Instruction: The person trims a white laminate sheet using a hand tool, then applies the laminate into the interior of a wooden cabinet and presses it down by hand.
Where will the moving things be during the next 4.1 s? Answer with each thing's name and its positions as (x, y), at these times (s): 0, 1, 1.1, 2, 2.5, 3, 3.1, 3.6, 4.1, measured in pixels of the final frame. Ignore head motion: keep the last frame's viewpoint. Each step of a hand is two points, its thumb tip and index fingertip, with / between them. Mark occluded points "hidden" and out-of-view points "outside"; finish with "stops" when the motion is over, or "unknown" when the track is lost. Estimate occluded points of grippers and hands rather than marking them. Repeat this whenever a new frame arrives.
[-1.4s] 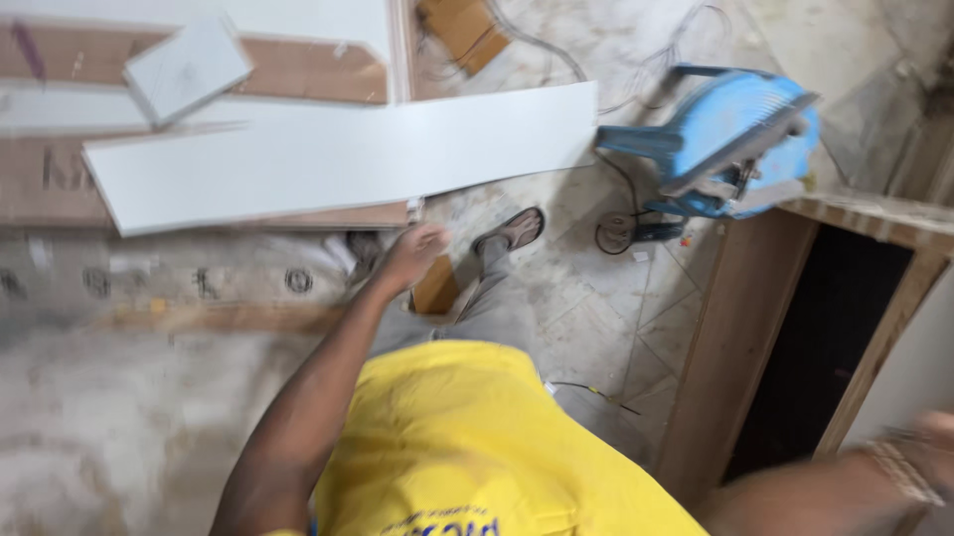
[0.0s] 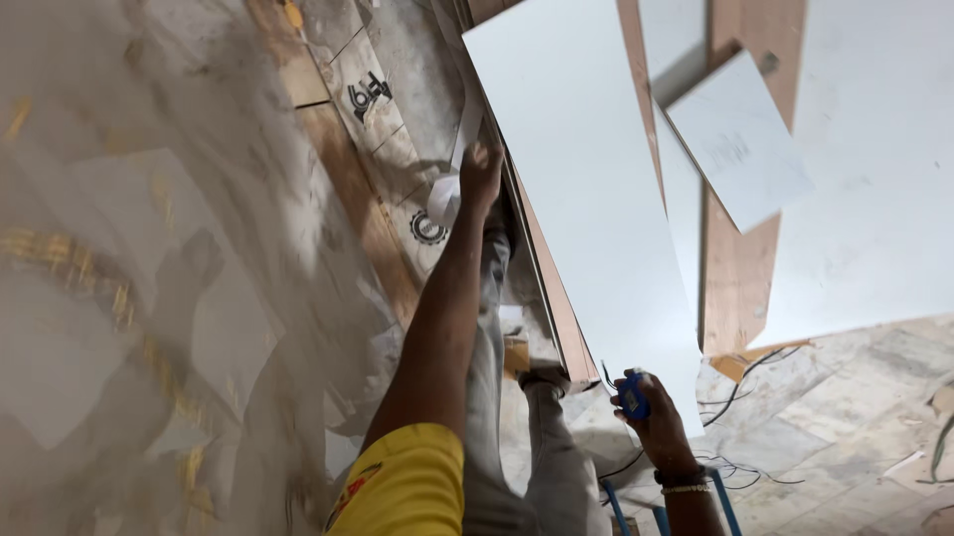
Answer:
long white laminate sheet: (596, 208) outside outside outside outside outside outside outside outside
blue tape measure: (632, 395) (561, 153) (529, 114) outside outside outside outside outside outside
left hand: (504, 148)/(478, 144) outside outside outside outside outside outside outside unknown
right hand: (646, 383)/(629, 375) (589, 105)/(542, 128) (558, 59)/(513, 84) outside outside outside outside outside outside

